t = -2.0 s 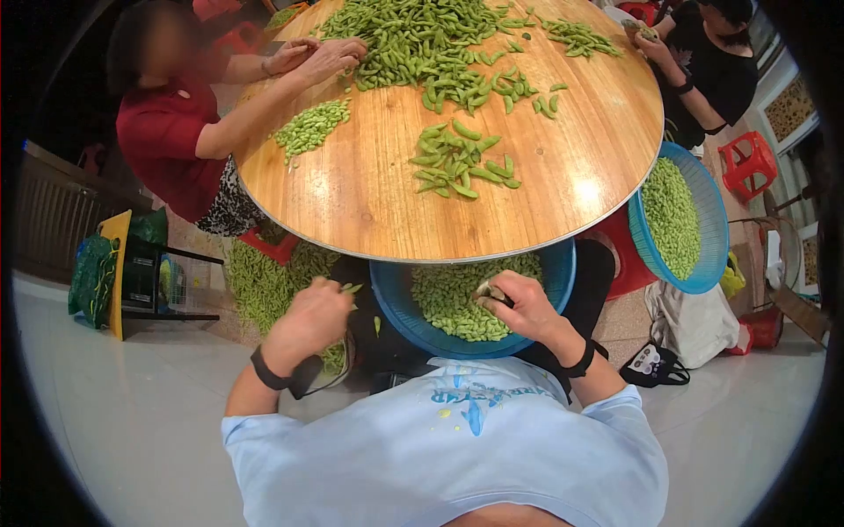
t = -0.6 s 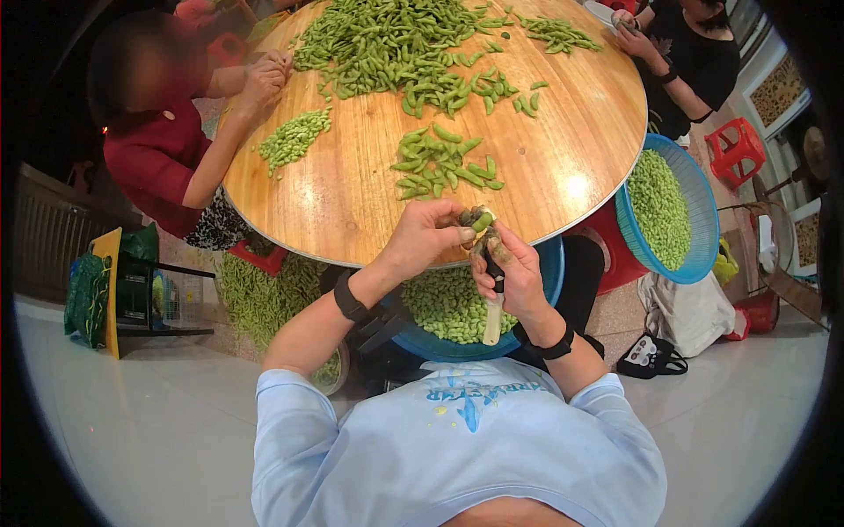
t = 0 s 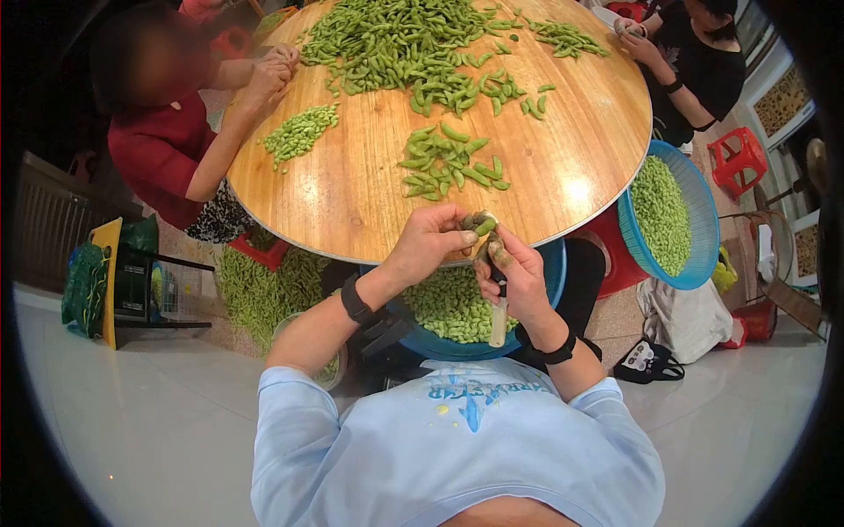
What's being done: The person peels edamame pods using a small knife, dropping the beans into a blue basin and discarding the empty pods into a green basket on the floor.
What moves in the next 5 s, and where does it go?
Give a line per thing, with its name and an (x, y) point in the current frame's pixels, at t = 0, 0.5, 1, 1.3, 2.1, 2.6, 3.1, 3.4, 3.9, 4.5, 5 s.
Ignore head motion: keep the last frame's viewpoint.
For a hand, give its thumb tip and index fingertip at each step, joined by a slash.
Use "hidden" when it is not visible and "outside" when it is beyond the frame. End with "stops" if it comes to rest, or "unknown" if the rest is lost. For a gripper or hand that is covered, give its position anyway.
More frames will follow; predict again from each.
small knife with cream handle: (500, 291) (498, 290) (503, 300) (493, 299) (484, 303) (486, 291) (496, 281) (492, 289) (493, 289) (494, 300) (490, 286)
green edamame pod: hidden hidden hidden hidden hidden hidden (438, 182) (469, 220) (474, 229) (470, 235) (473, 237)
left hand: (473, 237)/(475, 231) (470, 236)/(475, 227) (463, 242)/(470, 226) (461, 240)/(464, 236) (379, 321)/(371, 316) (417, 152)/(397, 154) (428, 187)/(433, 186) (456, 227)/(466, 224) (457, 234)/(469, 227) (454, 251)/(457, 232) (455, 242)/(458, 245)
right hand: (500, 246)/(485, 219) (495, 245)/(481, 221) (498, 243)/(483, 232) (487, 248)/(474, 236) (475, 304)/(480, 293) (471, 300)/(471, 282) (488, 242)/(472, 222) (488, 240)/(468, 215) (487, 244)/(470, 219) (487, 244)/(464, 228) (475, 255)/(474, 233)

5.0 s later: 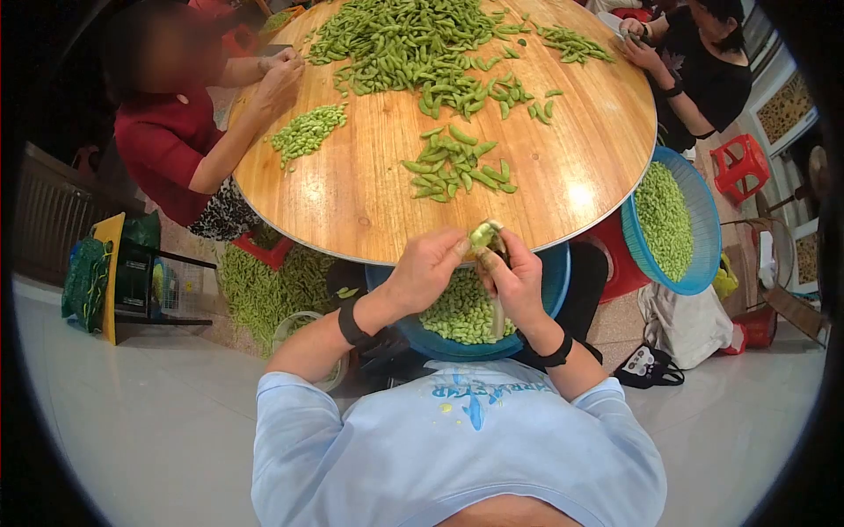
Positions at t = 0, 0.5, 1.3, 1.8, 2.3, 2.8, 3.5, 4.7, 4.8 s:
small knife with cream handle: (497, 287) (494, 264) (482, 297) (503, 284) (501, 289) (502, 292) (503, 303) (498, 293) (497, 290)
green edamame pod: (481, 238) (478, 257) hidden hidden hidden hidden hidden hidden hidden
green edamame pod: (417, 166) (417, 166) (417, 166) (430, 187) (481, 226) (483, 230) (481, 239) hidden hidden
left hand: (463, 243)/(467, 247) (460, 273)/(474, 259) (390, 215)/(397, 205) (428, 195)/(425, 186) (470, 238)/(475, 228) (468, 240)/(472, 235) (467, 249)/(466, 236) (389, 290)/(376, 288) (412, 213)/(412, 211)
right hand: (483, 256)/(482, 234) (482, 267)/(487, 235) (468, 307)/(472, 294) (499, 247)/(480, 227) (497, 247)/(478, 219) (497, 251)/(480, 224) (498, 251)/(481, 240) (484, 301)/(488, 287) (482, 295)/(485, 282)

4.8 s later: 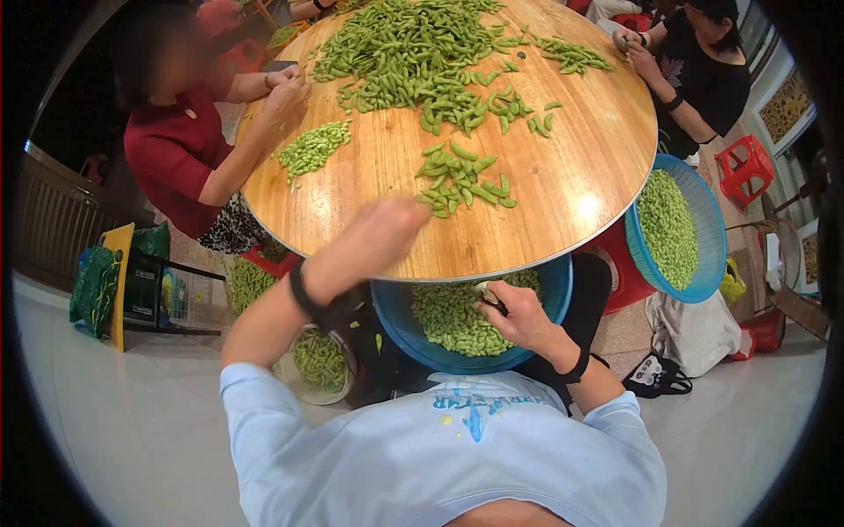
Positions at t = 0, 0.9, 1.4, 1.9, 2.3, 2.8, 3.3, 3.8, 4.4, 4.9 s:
small knife with cream handle: (496, 303) (520, 300) (513, 305) (517, 309) (507, 308) (506, 277) (489, 306) (501, 305) (516, 319) (514, 309)
green edamame pod: (463, 150) (509, 233) (503, 241) (497, 246) (493, 247) (486, 275) (479, 303) hidden hidden hidden
green edamame pod: (484, 194) (484, 194) (484, 194) (484, 194) (484, 194) (484, 194) (484, 194) (484, 194) (494, 219) (503, 244)
left hand: (412, 229)/(412, 227) (494, 241)/(500, 234) (488, 249)/(494, 237) (485, 257)/(489, 241) (475, 254)/(480, 255) (478, 295)/(477, 287) (472, 309)/(478, 302) (452, 331)/(452, 316) (492, 201)/(489, 191) (491, 255)/(491, 244)
right hand: (481, 308)/(485, 295) (524, 253)/(506, 227) (517, 258)/(499, 235) (518, 256)/(506, 249) (502, 262)/(489, 246) (496, 279)/(495, 261) (492, 311)/(488, 297) (496, 314)/(493, 298) (503, 302)/(496, 287) (513, 263)/(496, 247)

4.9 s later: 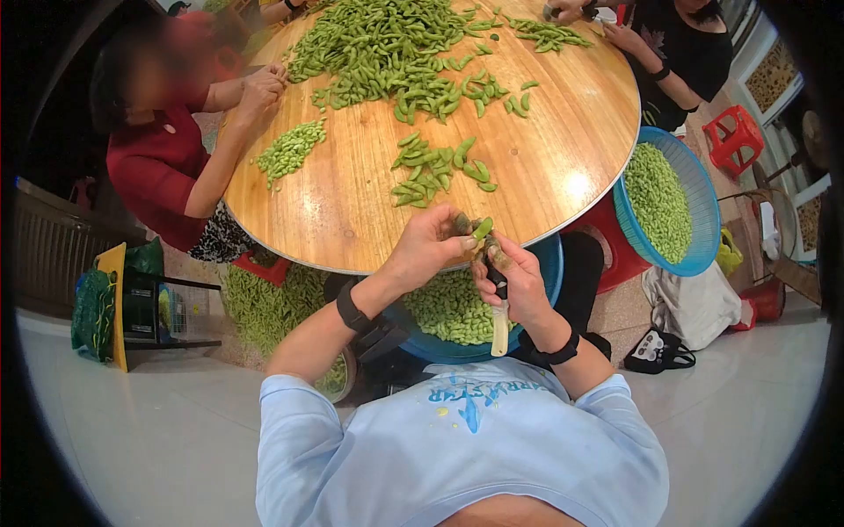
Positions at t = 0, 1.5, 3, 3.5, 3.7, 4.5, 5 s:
small knife with cream handle: (500, 295) (492, 303) (483, 307) (480, 264) (475, 267) (480, 295) (503, 286)
green edamame pod: (483, 229) (461, 251) (456, 248) (462, 258) (460, 266) hidden hidden
left hand: (472, 241)/(471, 230) (453, 259)/(463, 248) (444, 252)/(447, 251) (448, 268)/(458, 258) (449, 277)/(457, 272) (448, 158)/(461, 156) (429, 155)/(432, 147)
right hand: (495, 249)/(477, 234) (483, 265)/(463, 239) (473, 259)/(459, 250) (467, 268)/(472, 239) (470, 273)/(470, 251) (466, 300)/(469, 288) (494, 261)/(480, 242)

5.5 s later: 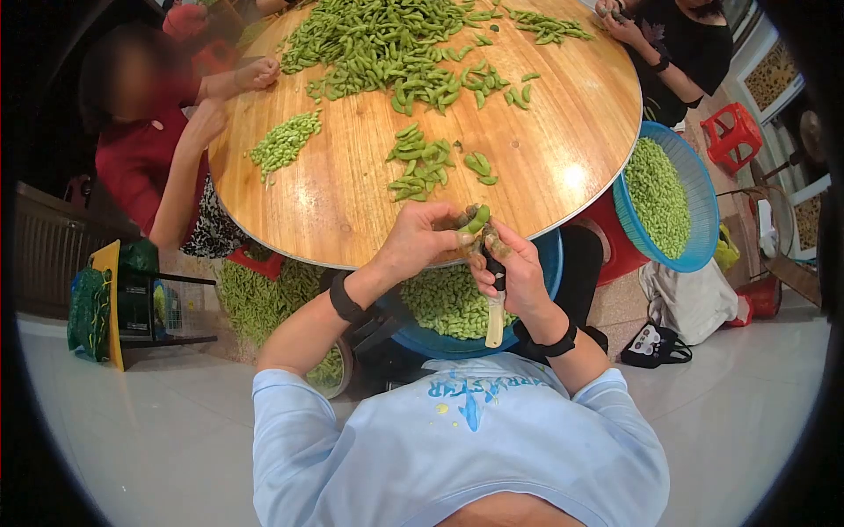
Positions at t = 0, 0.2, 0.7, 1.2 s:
small knife with cream handle: (497, 287) (497, 290) (502, 301) (492, 303)
green edamame pod: (476, 220) (473, 224) (470, 241) (461, 235)
left hand: (469, 237)/(471, 222) (464, 240)/(467, 229) (452, 248)/(459, 239) (454, 249)/(452, 234)
right hand: (494, 237)/(474, 219) (490, 241)/(471, 221) (492, 248)/(470, 240) (482, 246)/(462, 233)

